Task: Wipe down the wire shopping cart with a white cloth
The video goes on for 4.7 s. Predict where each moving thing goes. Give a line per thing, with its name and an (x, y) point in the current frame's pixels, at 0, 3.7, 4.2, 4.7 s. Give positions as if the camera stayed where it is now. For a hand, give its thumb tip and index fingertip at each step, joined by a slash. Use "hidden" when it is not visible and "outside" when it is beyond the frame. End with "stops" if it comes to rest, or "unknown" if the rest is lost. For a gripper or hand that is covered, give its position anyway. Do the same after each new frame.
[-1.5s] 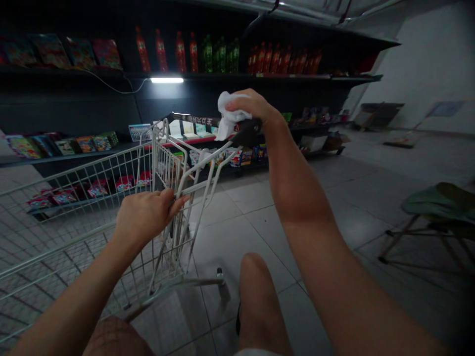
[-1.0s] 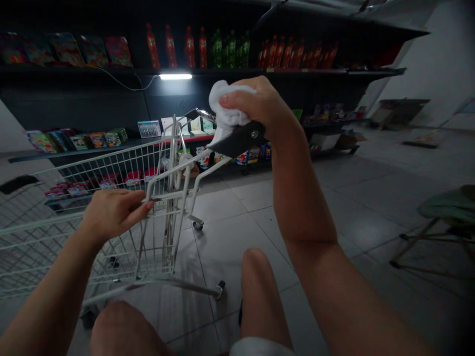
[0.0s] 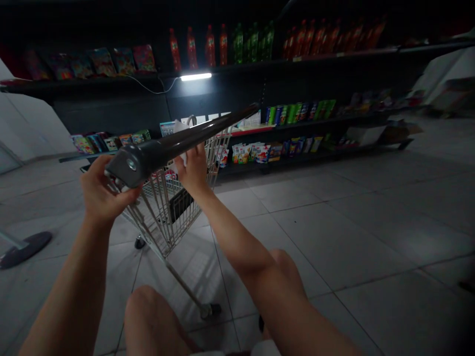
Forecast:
wire shopping cart: (171, 188) (188, 185) (189, 177) (191, 175)
white cloth: (182, 133) (257, 106) (252, 106) (260, 106)
left hand: (143, 184)/(127, 170) (183, 163)/(172, 161) unknown
right hand: (169, 158)/(170, 147) (257, 112)/(251, 105) (257, 114)/(244, 108) (258, 111)/(251, 105)

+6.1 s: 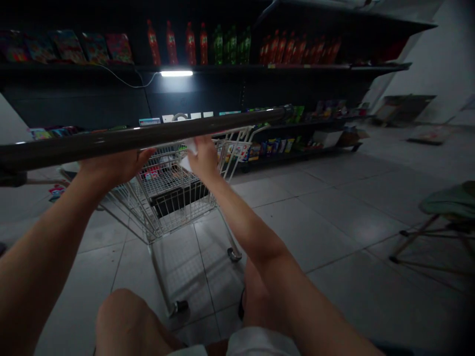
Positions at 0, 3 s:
white cloth: (189, 158) (180, 183)
left hand: (154, 152)/(136, 141) (151, 156)/(145, 148)
right hand: (183, 157)/(176, 137) (175, 191)/(178, 177)

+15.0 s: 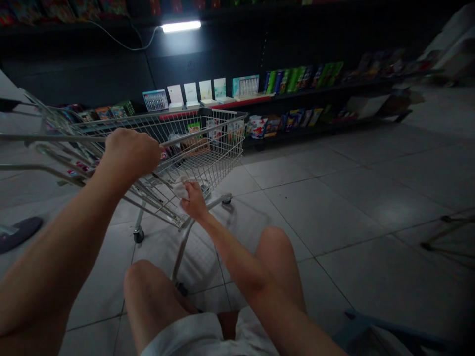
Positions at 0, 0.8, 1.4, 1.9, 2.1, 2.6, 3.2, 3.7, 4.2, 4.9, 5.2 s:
wire shopping cart: hidden (157, 168) (156, 171) (149, 179) (148, 181) (153, 179) stops
white cloth: (182, 188) (176, 196) (158, 187) (156, 160) (145, 163) (145, 161) (214, 147) (196, 219) (180, 230) (226, 208) (227, 198)
right hand: (179, 201)/(177, 188) (179, 205)/(179, 195) (165, 198)/(160, 188) (162, 179)/(151, 169) (161, 163)/(147, 153) (164, 169)/(147, 160) (215, 159)/(215, 145) (193, 220)/(191, 212) (178, 229)/(174, 225) (228, 204)/(230, 198) (226, 191)/(227, 187)

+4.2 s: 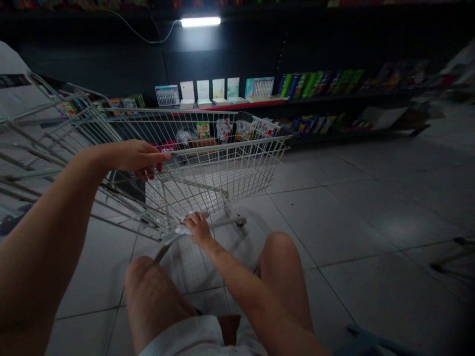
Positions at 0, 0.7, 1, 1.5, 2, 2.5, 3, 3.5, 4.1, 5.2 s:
wire shopping cart: (167, 173) (167, 171) (169, 171) (172, 168) (171, 170) (160, 170) (155, 178) (154, 175) (152, 171) (155, 172)
white cloth: (186, 227) (233, 209) (235, 199) (217, 214) (190, 218) (193, 198) (197, 151) (210, 162) (218, 161) (195, 215)
left hand: (171, 157)/(160, 173) (175, 156)/(161, 170) (178, 154)/(162, 169) (173, 155)/(158, 171) (176, 152)/(161, 168) (172, 151)/(155, 170) (160, 163)/(147, 169) unknown
right hand: (184, 226)/(180, 222) (236, 205)/(238, 199) (235, 191)/(237, 187) (221, 217)/(215, 212) (190, 209)/(195, 203) (194, 208)/(191, 197) (214, 152)/(203, 140) (209, 168)/(207, 158) (217, 170)/(215, 160) (195, 221)/(194, 212)

